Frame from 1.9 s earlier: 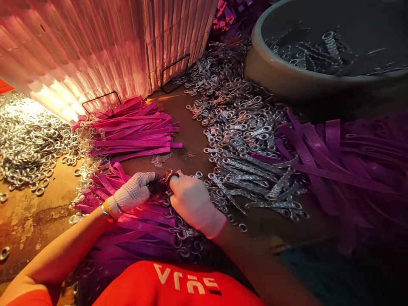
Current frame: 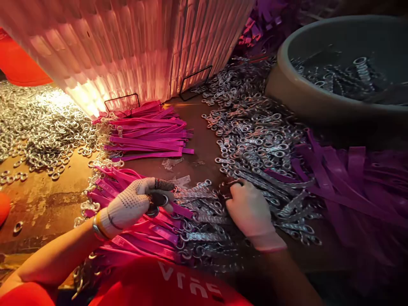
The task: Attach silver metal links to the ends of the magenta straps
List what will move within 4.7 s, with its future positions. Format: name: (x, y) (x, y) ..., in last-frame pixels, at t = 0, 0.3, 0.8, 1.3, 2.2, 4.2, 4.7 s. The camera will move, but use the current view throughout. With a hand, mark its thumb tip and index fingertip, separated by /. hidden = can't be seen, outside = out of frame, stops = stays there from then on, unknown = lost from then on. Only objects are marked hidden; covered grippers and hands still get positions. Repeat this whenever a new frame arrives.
silver metal link: (226, 185) (194, 193) (185, 208) (181, 202) (206, 187) hidden hidden
left hand: (169, 199)/(172, 190) (173, 203)/(168, 191) (176, 207)/(175, 181) (186, 202)/(180, 178) unknown
right hand: (236, 194)/(229, 193) (218, 197)/(209, 190) (202, 227)/(176, 197) (198, 217)/(176, 200) (212, 195)/(199, 193) (255, 169)/(250, 168) (260, 173)/(243, 163)

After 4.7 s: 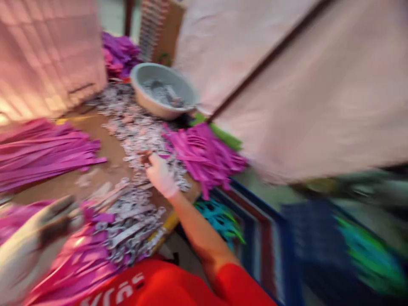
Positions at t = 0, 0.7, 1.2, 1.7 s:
silver metal link: (144, 159) (78, 218) (84, 211) (102, 198)
left hand: (82, 211)/(79, 198) (67, 221)/(76, 222) (70, 223)/(70, 230) (84, 213)/(92, 213)
right hand: (147, 165)/(137, 161) (85, 217)/(77, 207) (101, 214)/(98, 215) (120, 209)/(119, 209)

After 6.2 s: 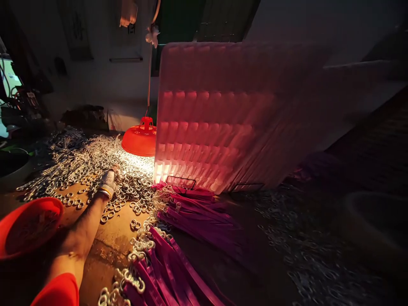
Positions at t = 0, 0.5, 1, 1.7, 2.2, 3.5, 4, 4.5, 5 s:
magenta strap: hidden hidden hidden hidden hidden (194, 241) (189, 245) (195, 243) (215, 263)
silver metal link: hidden hidden hidden outside (245, 298) (243, 286) (246, 289) (244, 301) outside
handful of silver rings: hidden hidden (147, 199) outside outside (224, 297) (223, 294) (229, 299) (233, 304)

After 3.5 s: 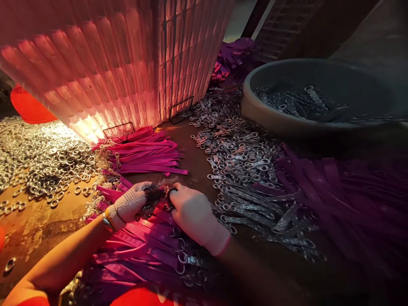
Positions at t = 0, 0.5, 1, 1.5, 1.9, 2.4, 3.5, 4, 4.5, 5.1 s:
magenta strap: (127, 184) (128, 188) (131, 184) (148, 189) hidden hidden hidden hidden hidden hidden
magenta strap: hidden hidden hidden hidden hidden hidden (149, 173) (148, 167) (134, 181) (133, 190)
silver metal link: (166, 192) (170, 192) (169, 200) (198, 207) hidden hidden hidden hidden hidden hidden
silver metal link: hidden hidden hidden hidden (275, 236) (167, 208) (173, 211) (203, 190) (171, 192) (168, 202)
handful of silver rings: (147, 209) (152, 206) (153, 207) (153, 209) (154, 211) (151, 233) (162, 226) (155, 218) (149, 209) (149, 220)
left hand: (164, 191)/(157, 199) (165, 198)/(163, 204) (162, 205)/(160, 209) unknown
right hand: (177, 203)/(173, 204) (183, 203)/(176, 201) (175, 208)/(175, 210) (230, 212)/(223, 203) (301, 245)/(276, 234) (180, 217)/(165, 206) (186, 232)/(184, 227) (205, 191)/(197, 188) (182, 207)/(168, 197) (180, 214)/(173, 210)

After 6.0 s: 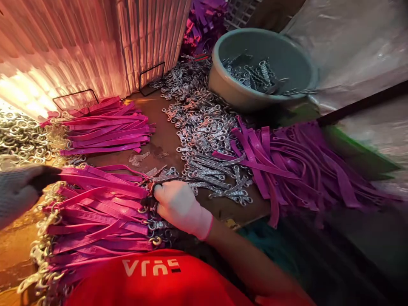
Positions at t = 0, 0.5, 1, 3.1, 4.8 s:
magenta strap: (105, 177) (96, 176) hidden hidden hidden
magenta strap: hidden hidden hidden (102, 151) (97, 175)
silver metal link: hidden (198, 154) (132, 187) (148, 175) (144, 184)
left hand: (58, 184)/(68, 175) (128, 171)/(136, 177) (138, 205)/(147, 184) (129, 160)/(135, 154) (133, 191)/(133, 200)
right hand: (157, 198)/(156, 196) (203, 156)/(197, 155) (129, 199)/(116, 193) (157, 183)/(143, 176) (149, 196)/(145, 194)

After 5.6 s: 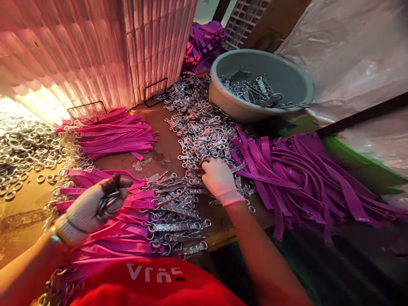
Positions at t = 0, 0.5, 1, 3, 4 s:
magenta strap: hidden hidden hidden (116, 147) (98, 174)
silver metal link: (203, 168) (176, 176) (133, 195) (150, 182) (139, 181)
handful of silver rings: (110, 204) (126, 211) (117, 223) hidden hidden
left hand: (121, 181)/(126, 185) (136, 198)/(139, 200) (128, 198)/(128, 207) (150, 155)/(152, 149) (130, 189)/(130, 191)
right hand: (207, 170)/(203, 170) (185, 181)/(175, 171) (132, 196)/(128, 185) (156, 192)/(144, 188) (146, 190)/(143, 189)

